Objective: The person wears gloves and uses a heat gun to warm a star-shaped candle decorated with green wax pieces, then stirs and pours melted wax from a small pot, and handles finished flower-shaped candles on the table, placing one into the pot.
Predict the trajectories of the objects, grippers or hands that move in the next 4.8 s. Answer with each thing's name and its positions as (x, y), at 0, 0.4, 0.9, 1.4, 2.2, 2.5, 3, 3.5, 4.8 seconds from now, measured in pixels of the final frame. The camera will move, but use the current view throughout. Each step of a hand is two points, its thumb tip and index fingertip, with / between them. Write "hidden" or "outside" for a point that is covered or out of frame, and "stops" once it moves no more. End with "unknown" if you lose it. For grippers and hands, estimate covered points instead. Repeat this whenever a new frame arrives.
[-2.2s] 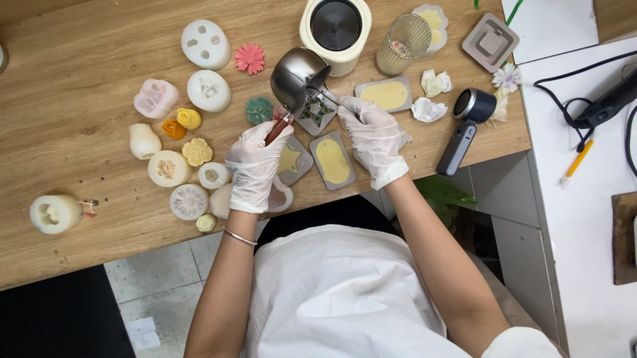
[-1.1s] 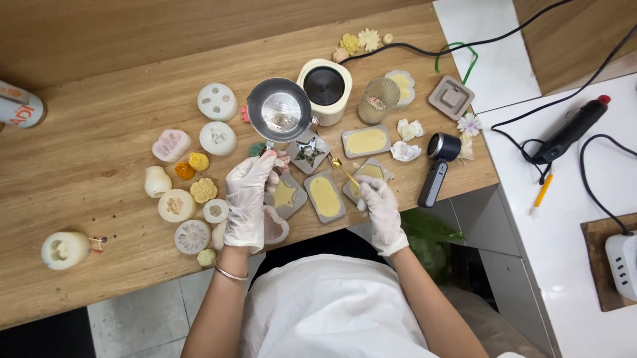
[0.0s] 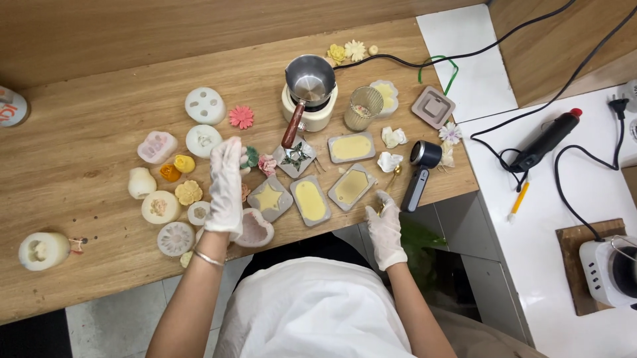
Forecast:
green wax flower: (250, 156) (250, 156) (250, 156) (250, 156) (250, 156) (250, 156) (250, 156) (250, 156) (307, 79)
left hand: (235, 145)/(239, 142) (187, 235)/(200, 232) (166, 247)/(188, 245) (146, 257)/(164, 256) (152, 255)/(146, 257) (162, 255)/(153, 262) (323, 199)/(320, 197) (345, 211)/(341, 207) (315, 89)/(307, 59)
right hand: (368, 208)/(378, 192) (366, 204)/(372, 192) (405, 191)/(426, 189) (391, 180)/(412, 183) (393, 211)/(397, 203) (397, 193)/(403, 184) (459, 184)/(458, 180) (471, 187)/(467, 182) (401, 201)/(398, 195)

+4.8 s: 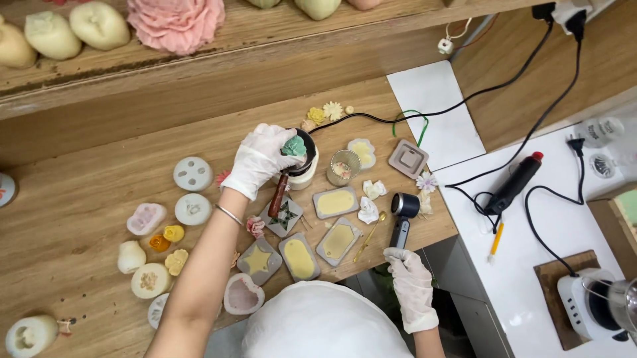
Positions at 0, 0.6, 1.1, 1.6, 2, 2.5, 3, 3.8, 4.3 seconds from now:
green wax flower: (294, 147) (286, 160) stops
heart-shaped silicone mold: (243, 294) (243, 294) (243, 294) (239, 289) (249, 280) (271, 264) (306, 269) (333, 205) (338, 200)
left hand: (302, 162)/(293, 134) (227, 253)/(228, 245) (223, 290)/(221, 280) (245, 305)/(222, 277) (236, 275)/(230, 275) (253, 249)/(250, 253) (294, 252)/(294, 253) (331, 186)/(322, 187) (340, 178)/(333, 185)
right hand: (390, 259)/(387, 251) (372, 253)/(368, 246) (355, 260)/(350, 254) (355, 277)/(352, 271) (334, 268)/(331, 262) (268, 250)/(254, 236) (311, 243)/(303, 240) (356, 163)/(355, 154) (353, 166)/(348, 170)

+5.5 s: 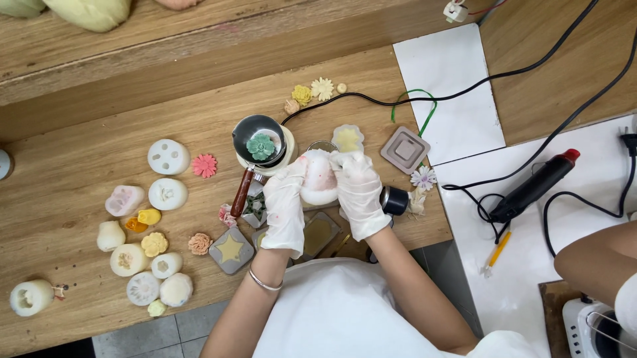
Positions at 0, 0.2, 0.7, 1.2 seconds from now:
heart-shaped silicone mold: (318, 178) (311, 174) (307, 178) (331, 138)
left hand: (301, 163)/(308, 161) (300, 163)/(308, 162) (294, 162)/(291, 154) (315, 161)/(302, 123)
right hand: (334, 164)/(333, 161) (311, 178)/(321, 159) (342, 152)/(347, 141) (355, 145)/(357, 127)

